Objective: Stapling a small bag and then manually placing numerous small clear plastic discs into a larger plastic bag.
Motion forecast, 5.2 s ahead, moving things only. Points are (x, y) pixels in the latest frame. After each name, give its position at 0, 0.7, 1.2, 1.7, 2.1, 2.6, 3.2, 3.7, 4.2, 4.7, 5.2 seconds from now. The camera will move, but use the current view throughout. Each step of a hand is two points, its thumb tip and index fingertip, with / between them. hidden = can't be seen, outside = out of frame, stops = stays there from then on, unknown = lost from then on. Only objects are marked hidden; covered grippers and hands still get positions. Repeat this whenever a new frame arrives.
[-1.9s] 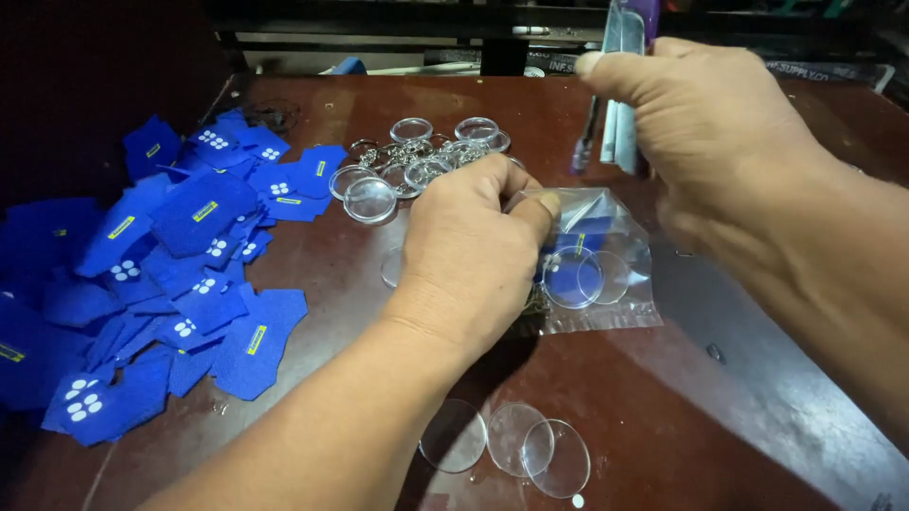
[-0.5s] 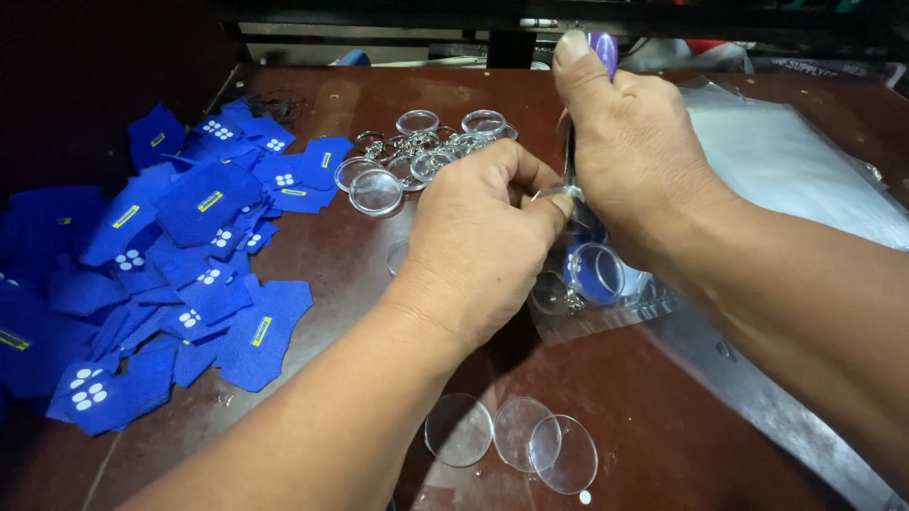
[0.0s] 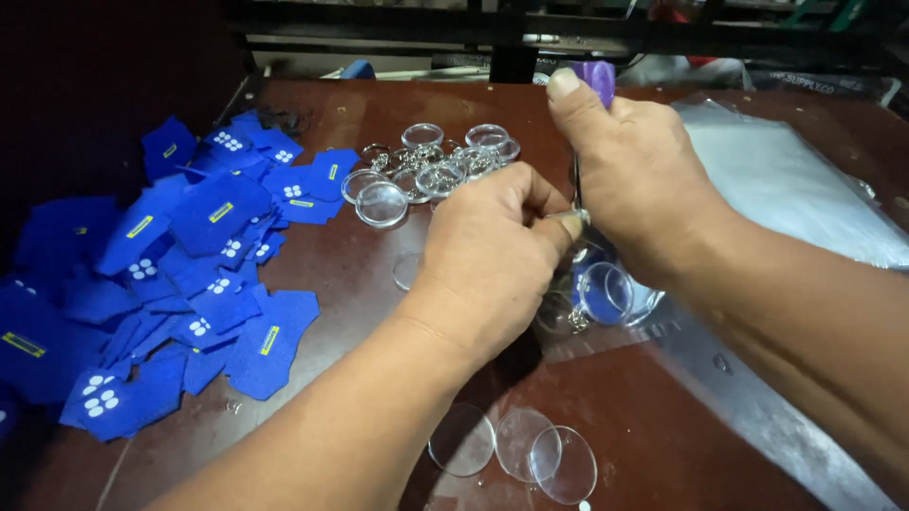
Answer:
purple and silver stapler: (591, 121) (614, 180) stops
small clear bag with blue fabric and keychain: (596, 290) (601, 267) (841, 246) outside outside outside stops
empty clear plastic bag: hidden hidden hidden hidden hidden (766, 175) (773, 184) (594, 205) (571, 241) (555, 271) (554, 284)
left hand: (570, 223)/(564, 232) (549, 208)/(552, 214) (578, 191)/(563, 195) (572, 208)/(571, 217) (569, 218)/(571, 225) (573, 219)/(574, 228) (572, 222)/(574, 234) (580, 136)/(591, 203) (544, 165)/(510, 132) (521, 208)/(493, 129) (520, 225)/(508, 136)
right hand: (561, 75)/(610, 152) (605, 155)/(616, 189) (836, 177)/(830, 168) unknown

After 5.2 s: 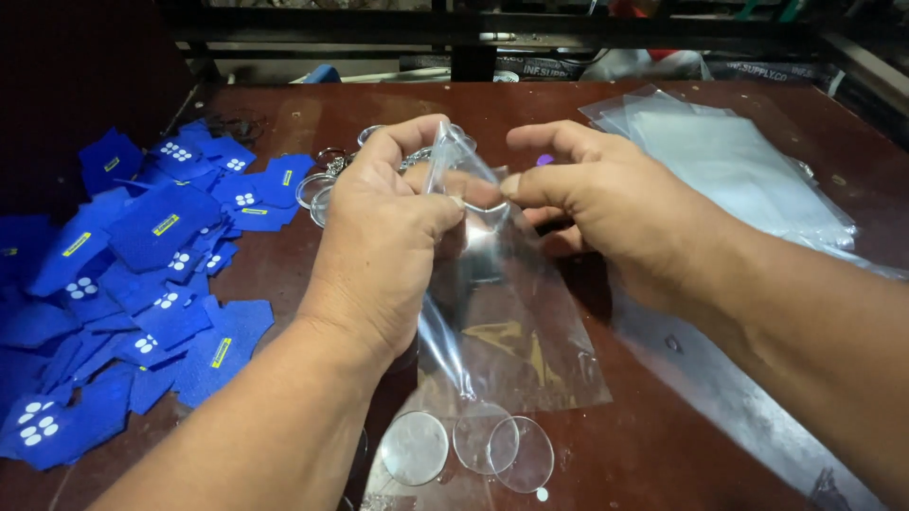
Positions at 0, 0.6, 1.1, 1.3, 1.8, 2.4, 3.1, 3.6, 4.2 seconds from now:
empty clear plastic bag: (504, 277) (539, 279) (564, 299) (556, 287) (544, 293) stops
left hand: (460, 220)/(447, 132) (487, 183)/(473, 155) (498, 185)/(501, 215) (496, 196)/(491, 214) (485, 191)/(491, 207) (489, 174)/(484, 219) (489, 206)/(494, 212) (487, 200)/(492, 213) (493, 192)/(489, 219)
right hand: (504, 184)/(502, 142) (548, 172)/(554, 185) (559, 167)/(558, 212) (561, 171)/(561, 192) (567, 162)/(568, 186) (558, 168)/(563, 196) (552, 187)/(555, 188) (561, 171)/(563, 182) (556, 183)/(554, 192)

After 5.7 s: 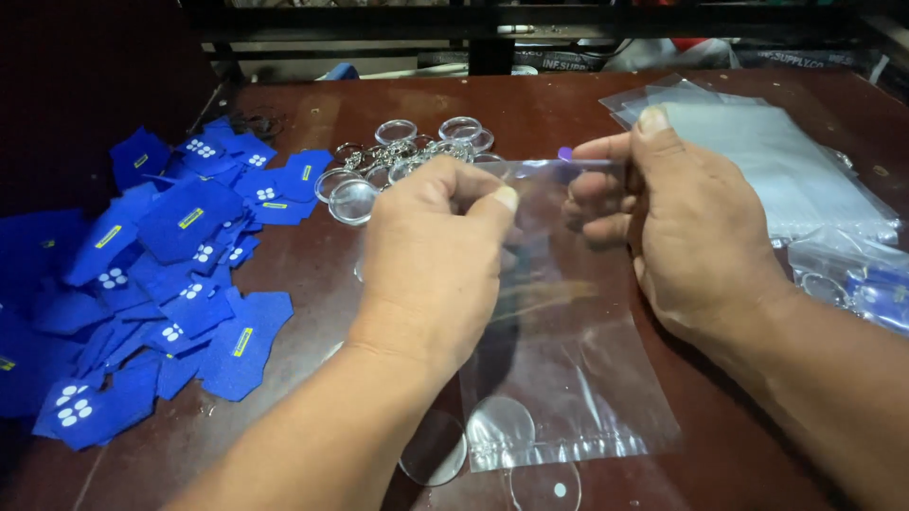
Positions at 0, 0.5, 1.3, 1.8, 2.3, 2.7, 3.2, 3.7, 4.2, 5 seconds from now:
empty clear plastic bag: (561, 312) (574, 338) (574, 337) (555, 324) (553, 312) (554, 325) (554, 318) (555, 267) (549, 271) (552, 277)
clear round keychain with metal ring: hidden hidden (511, 74) (689, 116) (648, 146) (659, 85) (629, 56) outside (621, 32) (698, 92)
left hand: (501, 202)/(511, 212) (512, 219)/(518, 230) (512, 213)/(520, 229) (500, 207)/(512, 214) (498, 205)/(505, 209) (512, 216)/(519, 218) (506, 204)/(505, 219) (500, 184)/(508, 174) (490, 179)/(501, 180) (498, 181)/(500, 183)
right hand: (651, 112)/(581, 154) (464, 159)/(430, 135) (533, 14)/(520, 22) (684, 114)/(686, 79) (618, 170)/(630, 102) (633, 115)/(645, 52) (602, 91)/(605, 30) (631, 17)/(646, 13) (615, 85)/(600, 61) (709, 25)/(681, 40)

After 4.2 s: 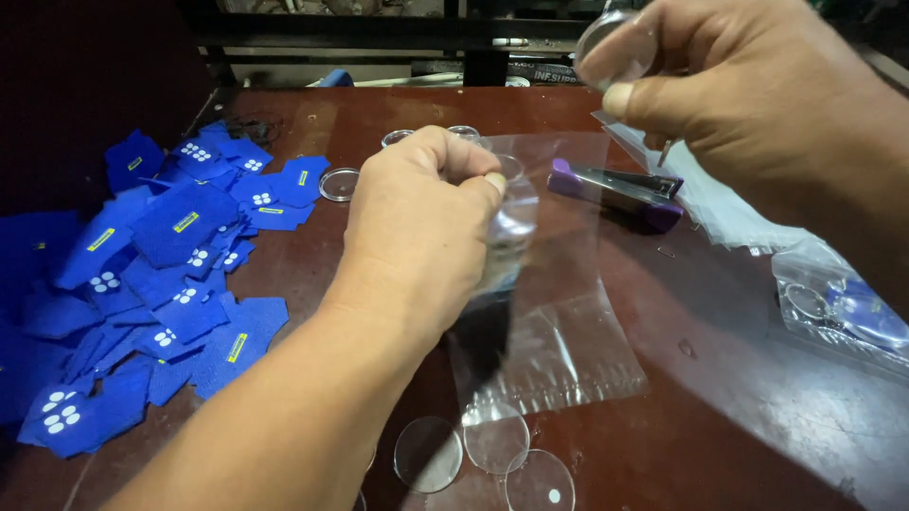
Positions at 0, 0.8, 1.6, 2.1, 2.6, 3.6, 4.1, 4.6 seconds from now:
clear round keychain with metal ring: (616, 50) (687, 107) (599, 141) (590, 144) (579, 183) (553, 222) stops
left hand: (488, 186)/(498, 188) (495, 189)/(497, 191) (500, 203)/(504, 204) (506, 203)/(506, 211) (505, 207)/(508, 215) (498, 200)/(500, 207) (495, 197)/(496, 205) (492, 197)/(491, 204)
right hand: (608, 98)/(594, 76) (697, 44)/(671, 57) (610, 147)/(604, 151) (604, 142)/(590, 159) (589, 165)/(571, 167) (572, 206)/(553, 193) (650, 122)/(638, 90) unknown

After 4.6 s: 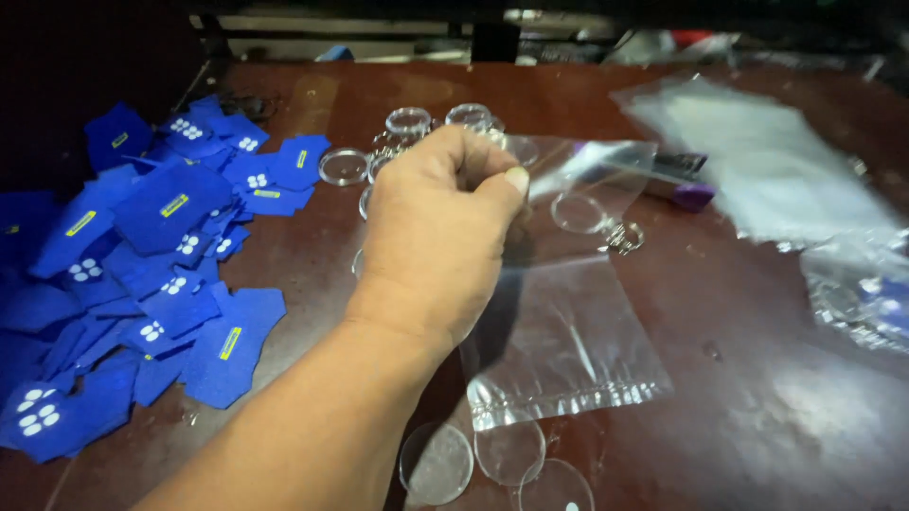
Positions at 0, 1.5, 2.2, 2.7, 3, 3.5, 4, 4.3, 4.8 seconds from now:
clear round keychain with metal ring: (579, 213) (611, 97) (594, 125) (583, 156) (628, 43) (573, 172) (587, 123) (581, 150) (596, 137)
left hand: (513, 185)/(513, 193) (532, 184)/(527, 196) (534, 179)/(526, 201) (534, 180)/(525, 200) (536, 181)/(528, 203) (538, 179)/(534, 190) (533, 181)/(532, 192) (532, 180)/(532, 189) (532, 184)/(535, 185)

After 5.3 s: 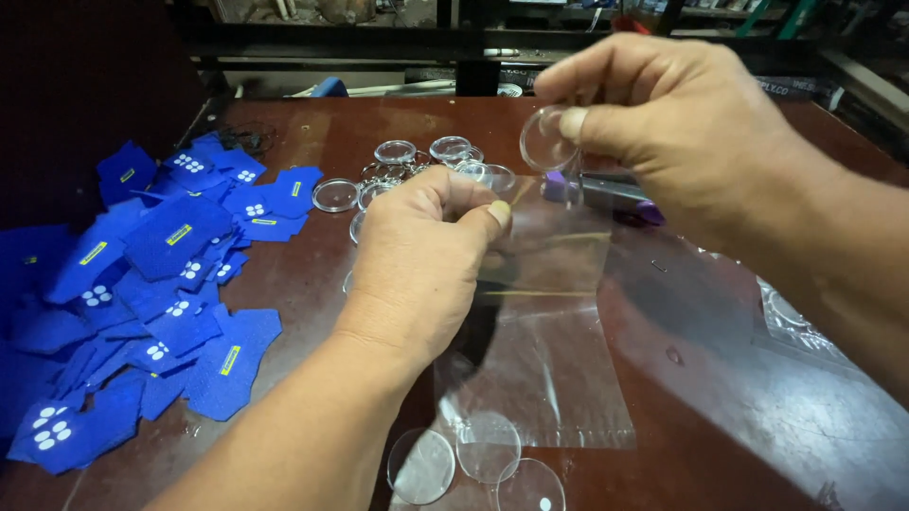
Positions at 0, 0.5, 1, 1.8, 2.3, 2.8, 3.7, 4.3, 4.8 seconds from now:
empty clear plastic bag: (533, 309) (533, 305) (534, 289) (530, 294) (530, 292) (523, 284) (530, 296) (536, 297) (539, 304)
clear round keychain with metal ring: (551, 139) (534, 204) (577, 224) (577, 224) (577, 224) (577, 224) (613, 87) (576, 164) (609, 104)
left hand: (500, 212)/(504, 212) (496, 209)/(489, 218) (480, 190)/(485, 196) (483, 194)/(486, 198) (484, 192)/(483, 197) (474, 182)/(465, 187) (497, 206)/(492, 195) (497, 214)/(502, 206) (494, 214)/(498, 214)
right hand: (545, 134)/(527, 114) (538, 177)/(514, 158) (614, 228)/(597, 200) (576, 264)/(566, 238) (584, 267)/(583, 259) (580, 259)/(567, 220) (596, 94)/(609, 89) (571, 153)/(552, 134) (584, 104)/(608, 74)

